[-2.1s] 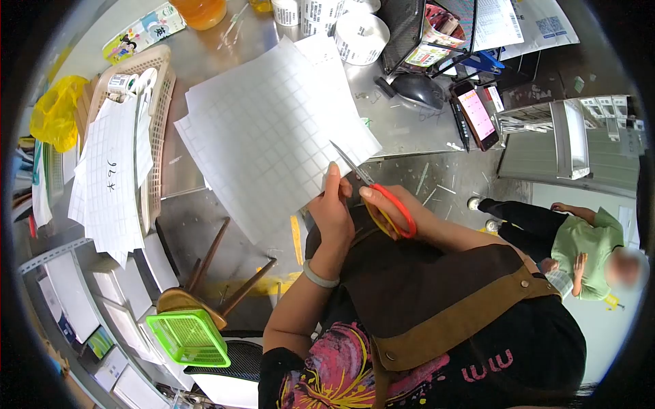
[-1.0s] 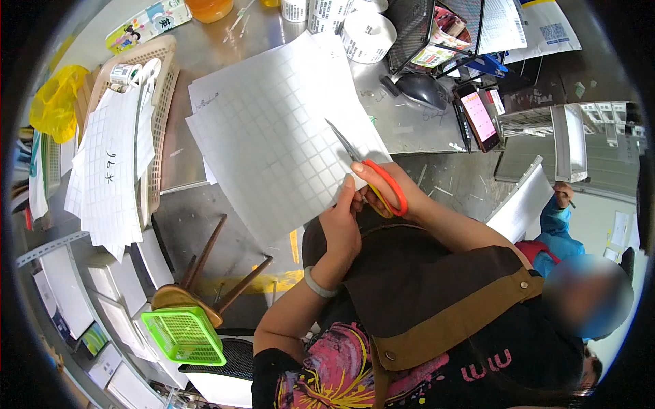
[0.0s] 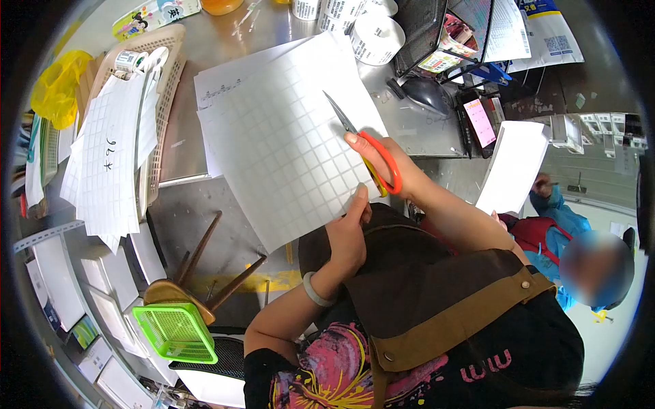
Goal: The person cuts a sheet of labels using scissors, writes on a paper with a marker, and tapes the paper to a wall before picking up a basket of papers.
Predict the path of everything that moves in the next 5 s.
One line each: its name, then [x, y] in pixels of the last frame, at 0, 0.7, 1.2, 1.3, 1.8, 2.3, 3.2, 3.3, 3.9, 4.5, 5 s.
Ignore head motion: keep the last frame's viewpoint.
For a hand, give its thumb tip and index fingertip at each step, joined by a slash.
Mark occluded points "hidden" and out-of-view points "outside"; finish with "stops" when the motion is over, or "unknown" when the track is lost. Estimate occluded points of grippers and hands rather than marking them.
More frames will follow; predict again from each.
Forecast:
red and yellow scissors: [362, 149] [370, 115] [378, 97] [378, 96] [361, 89] [354, 70] [457, 117] [451, 111] [570, 162] stops
large white label sheet: [290, 143] [301, 135] [310, 130] [313, 130] [304, 143] [290, 138] [291, 121] stops
narrow strip of white labels: hidden hidden hidden hidden hidden hidden [395, 157] [382, 152] [508, 128] [565, 173] [568, 129]
left hand: [360, 186]/[364, 199] [370, 183]/[372, 198] [380, 179]/[381, 196] [383, 179]/[383, 194] [383, 187]/[381, 198] [368, 180]/[370, 195] [393, 170]/[397, 173] [388, 188]/[379, 180] [487, 191]/[487, 178] [510, 200]/[504, 206] [455, 186]/[448, 193]
right hand: [349, 134]/[352, 156] [347, 109]/[368, 142] [354, 98]/[378, 128] [354, 95]/[376, 127] [342, 82]/[361, 115] [333, 60]/[345, 97] [416, 124]/[408, 126] [413, 117]/[423, 111] [542, 142]/[518, 138] [568, 180]/[559, 173] [575, 141]/[569, 143]

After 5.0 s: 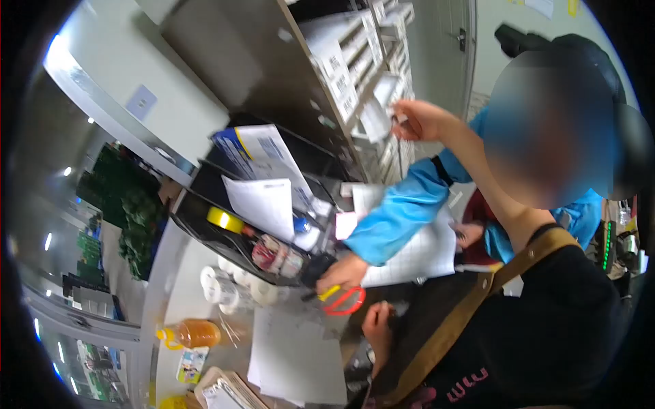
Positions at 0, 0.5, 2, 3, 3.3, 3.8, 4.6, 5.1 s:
black marker: hidden hidden [289, 366] [295, 357] [295, 357] [291, 349] [292, 339] [290, 340]
left hand: [383, 305]/[389, 308] [382, 319]/[388, 320] [333, 387]/[319, 377] stops
right hand: [391, 105]/[394, 115] [390, 124]/[396, 117] [289, 379]/[285, 375] [298, 369]/[298, 366] [295, 367]/[296, 364] [292, 362]/[293, 361] [293, 350]/[296, 348] [285, 350]/[283, 349]

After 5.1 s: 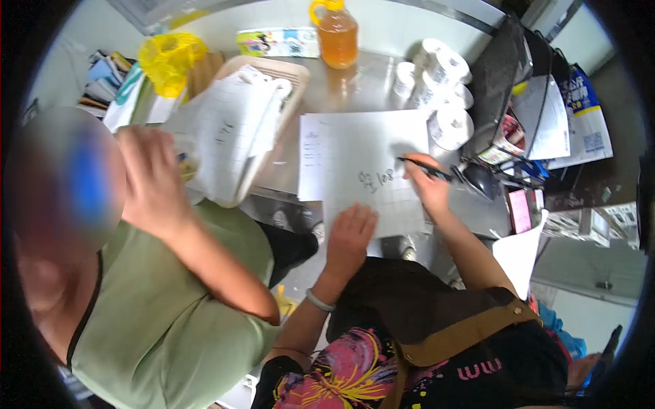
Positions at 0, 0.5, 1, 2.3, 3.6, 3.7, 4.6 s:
large white label sheet: [372, 176] [439, 160] [432, 130] [219, 139] stops
black marker: [427, 169] hidden hidden [436, 219] [413, 215] stops
left hand: [365, 232]/[373, 214] [408, 219]/[413, 207] [401, 200]/[402, 177] [352, 232]/[363, 219] [336, 290]/[345, 289] [338, 287]/[347, 288] [325, 199]/[323, 195]
right hand: [408, 164]/[406, 160] [453, 211]/[455, 200] [431, 218]/[432, 203] [430, 220]/[429, 204] [409, 216]/[404, 203] stops

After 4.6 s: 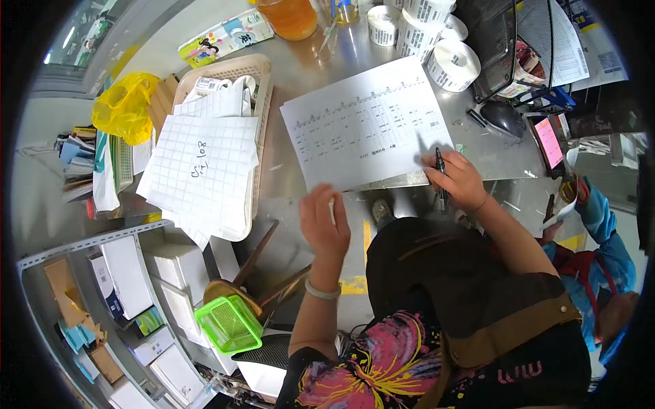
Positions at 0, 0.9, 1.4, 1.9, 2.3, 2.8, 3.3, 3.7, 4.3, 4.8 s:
black marker: [440, 178] [440, 178] [439, 180] [439, 180] [460, 177] [414, 173] [450, 204] [544, 276] [549, 403] outside
printed sheet with sparse table: [365, 125] [365, 125] [365, 125] [365, 125] [365, 125] [369, 125] [364, 137] [452, 190] [538, 339] [534, 381]
left hand: [337, 197]/[334, 193] [336, 184]/[333, 185] [337, 184]/[335, 184] [338, 182]/[335, 183] [287, 201]/[291, 198] [307, 200]/[298, 184] [316, 184]/[307, 166] [393, 246]/[387, 219] [542, 344]/[557, 326] [547, 367]/[555, 358]
right hand: [435, 182]/[429, 169] [435, 182]/[428, 169] [437, 182]/[428, 170] [438, 182]/[427, 170] [444, 176]/[447, 158] [403, 192]/[406, 163] [431, 204]/[447, 181] [525, 268]/[554, 260] [554, 393]/[557, 399] outside

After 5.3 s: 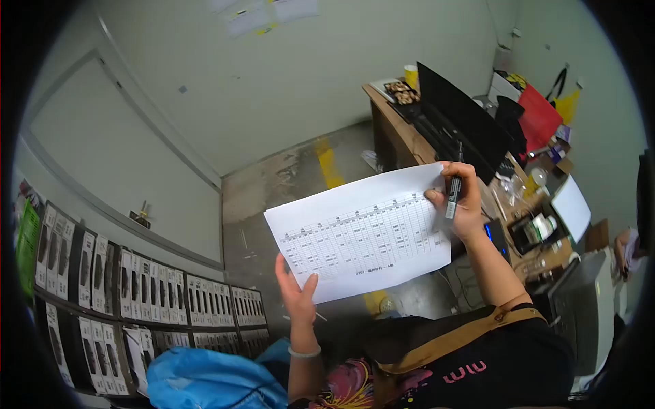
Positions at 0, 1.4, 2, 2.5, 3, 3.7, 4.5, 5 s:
black marker: [453, 190] [349, 23] outside outside outside outside outside [312, 35]
printed sheet with sparse table: [363, 233] [296, 50] outside outside [322, 0] [325, 1] [310, 17] [302, 46]
printed sheet with dense table: hidden [278, 32] outside outside outside outside outside outside
short yellow tape strip: hidden outside outside outside outside outside [310, 12] [309, 39]
left hand: [315, 275]/[282, 254] [270, 53]/[269, 53] [297, 2]/[296, 1] outside [303, 2]/outside [303, 3]/outside [288, 20]/[287, 21] [287, 51]/[287, 52]
right hand: [427, 196]/[443, 171] [345, 20]/[344, 16] outside outside outside outside outside [311, 33]/[308, 31]

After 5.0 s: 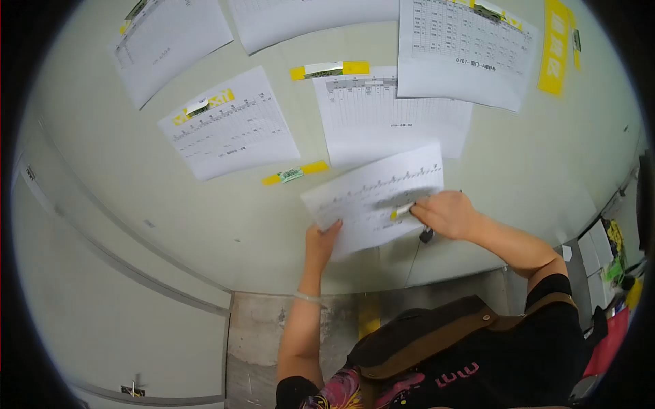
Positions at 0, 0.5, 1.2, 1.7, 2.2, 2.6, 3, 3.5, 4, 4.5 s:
black marker: [427, 233] [403, 165] [382, 240] [317, 391] outside outside hidden hidden hidden hidden
printed sheet with sparse table: [377, 199] [388, 184] [395, 176] hidden hidden hidden hidden hidden hidden hidden
short yellow tape strip: [405, 211] [394, 146] [401, 150] hidden hidden hidden hidden hidden hidden hidden
left hand: [338, 223]/[337, 219] [354, 186]/[354, 181] [458, 275]/[454, 253] [421, 326]/[416, 300] outside unknown
right hand: [424, 218]/[418, 209] [409, 155]/[406, 148] [383, 233]/[381, 229] [336, 350]/[328, 352] outside outside unknown

